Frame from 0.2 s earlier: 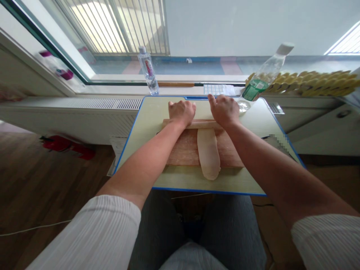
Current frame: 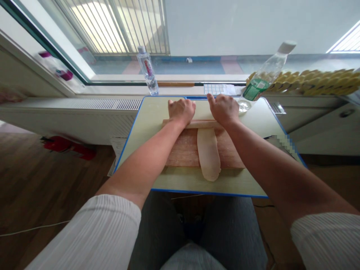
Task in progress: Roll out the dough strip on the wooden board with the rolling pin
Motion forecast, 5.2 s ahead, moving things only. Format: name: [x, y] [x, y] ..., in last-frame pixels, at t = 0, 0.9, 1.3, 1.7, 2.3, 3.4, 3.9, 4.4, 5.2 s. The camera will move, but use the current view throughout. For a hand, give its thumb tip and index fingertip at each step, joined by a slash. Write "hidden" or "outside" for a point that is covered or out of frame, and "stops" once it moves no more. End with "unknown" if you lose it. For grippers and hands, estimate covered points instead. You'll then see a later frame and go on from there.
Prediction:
wooden rolling pin: [201, 125] [202, 123] [202, 127] [204, 133] [203, 127] [201, 119] [201, 118] [202, 123] [209, 143]
left hand: [195, 100]/[189, 108] [195, 98]/[189, 107] [195, 106]/[192, 112] [197, 121]/[193, 122] [196, 112]/[191, 117] [195, 103]/[188, 109] [193, 105]/[187, 108] [195, 110]/[192, 112] [202, 146]/[199, 140]
right hand: [208, 91]/[216, 101] [209, 90]/[216, 100] [210, 102]/[214, 105] [214, 116]/[217, 116] [208, 113]/[213, 117] unknown

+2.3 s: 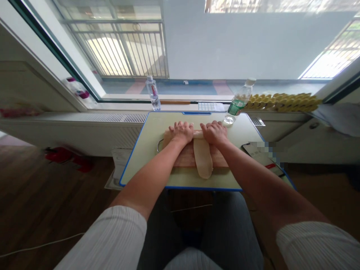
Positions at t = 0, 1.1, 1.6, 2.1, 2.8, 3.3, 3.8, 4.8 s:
wooden rolling pin: [198, 136] [196, 130] [196, 129] [197, 133] [203, 148] [199, 148] [198, 143] [200, 144]
left hand: [192, 124]/[188, 128] [191, 117]/[185, 122] [190, 119]/[185, 121] [191, 123]/[189, 124] [197, 149]/[195, 146] [189, 137]/[188, 138] [192, 129]/[189, 129] [194, 136]/[191, 135]

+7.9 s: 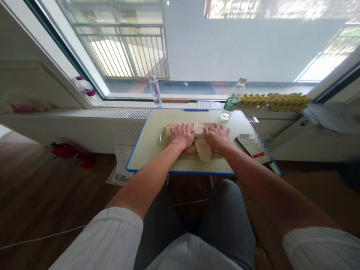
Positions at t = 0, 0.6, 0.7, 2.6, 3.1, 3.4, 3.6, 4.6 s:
wooden rolling pin: [199, 135] [198, 134] [198, 133] [197, 126] [197, 128] [198, 130] [198, 133] [200, 141]
left hand: [194, 129]/[190, 125] [194, 127]/[191, 126] [193, 125]/[191, 125] [191, 112]/[188, 114] [194, 118]/[191, 116] [195, 122]/[191, 117] [195, 126]/[191, 121] [194, 136]/[193, 134]

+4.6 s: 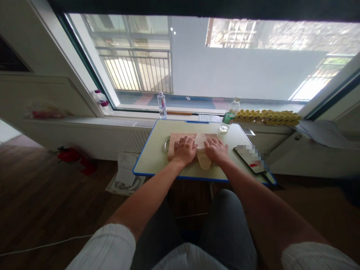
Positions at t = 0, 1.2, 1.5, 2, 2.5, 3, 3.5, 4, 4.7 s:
wooden rolling pin: [200, 150] [199, 143] [199, 142] [199, 143] [201, 147] [200, 145] [199, 141] [198, 140] [198, 138]
left hand: [195, 144]/[194, 143] [197, 133]/[193, 133] [195, 130]/[193, 131] [196, 131]/[194, 132] [198, 139]/[196, 136] [198, 142]/[195, 135] [198, 134]/[194, 131] [197, 131]/[193, 133] [196, 128]/[193, 131]

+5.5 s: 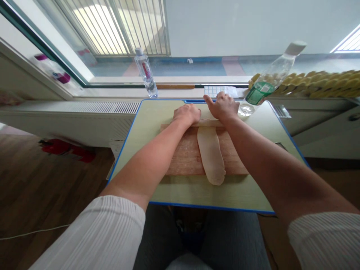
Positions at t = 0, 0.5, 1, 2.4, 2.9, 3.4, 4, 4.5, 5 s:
wooden rolling pin: [202, 124] [203, 126] [205, 132] [207, 143] [206, 139] [206, 149] [212, 170] [210, 164] [209, 159]
flat dough strip: [210, 152] [211, 152] [210, 151] [210, 151] [210, 150] [212, 161] [216, 172] [214, 168] [215, 165]
wooden cutting board: [202, 149] [202, 149] [202, 149] [202, 149] [201, 147] [202, 160] [205, 167] [205, 164] [205, 164]
left hand: [197, 110]/[192, 112] [198, 113]/[195, 114] [204, 123]/[199, 116] [199, 131]/[196, 124] [199, 124]/[193, 123] [199, 135]/[192, 134] [204, 162]/[198, 162] [200, 157]/[198, 146] [203, 150]/[197, 136]
right hand: [205, 93]/[218, 97] [208, 97]/[219, 101] [209, 116]/[221, 113] [219, 130]/[221, 119] [217, 125]/[218, 115] [221, 139]/[217, 131] [229, 160]/[225, 144] [220, 151]/[220, 138] [214, 144]/[213, 135]

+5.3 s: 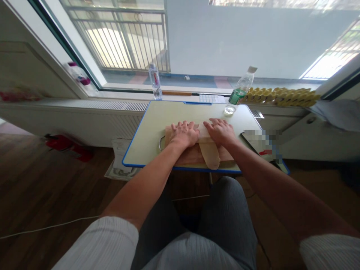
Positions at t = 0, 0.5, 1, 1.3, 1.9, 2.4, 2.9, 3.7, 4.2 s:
wooden rolling pin: [203, 140] [202, 137] [203, 139] [202, 140] [200, 134] [199, 131] [200, 130] [202, 136] [200, 130]
left hand: [198, 129]/[194, 126] [195, 122]/[192, 123] [198, 128]/[194, 128] [198, 132]/[193, 128] [197, 122]/[192, 124] [196, 116]/[190, 121] [197, 116]/[191, 122] [198, 126]/[194, 126] [197, 117]/[193, 123]
right hand: [206, 128]/[204, 123] [206, 115]/[210, 116] [209, 129]/[210, 123] [210, 131]/[213, 124] [206, 121]/[209, 117] [205, 113]/[209, 112] [204, 113]/[208, 112] [208, 125]/[211, 121] [205, 114]/[209, 113]

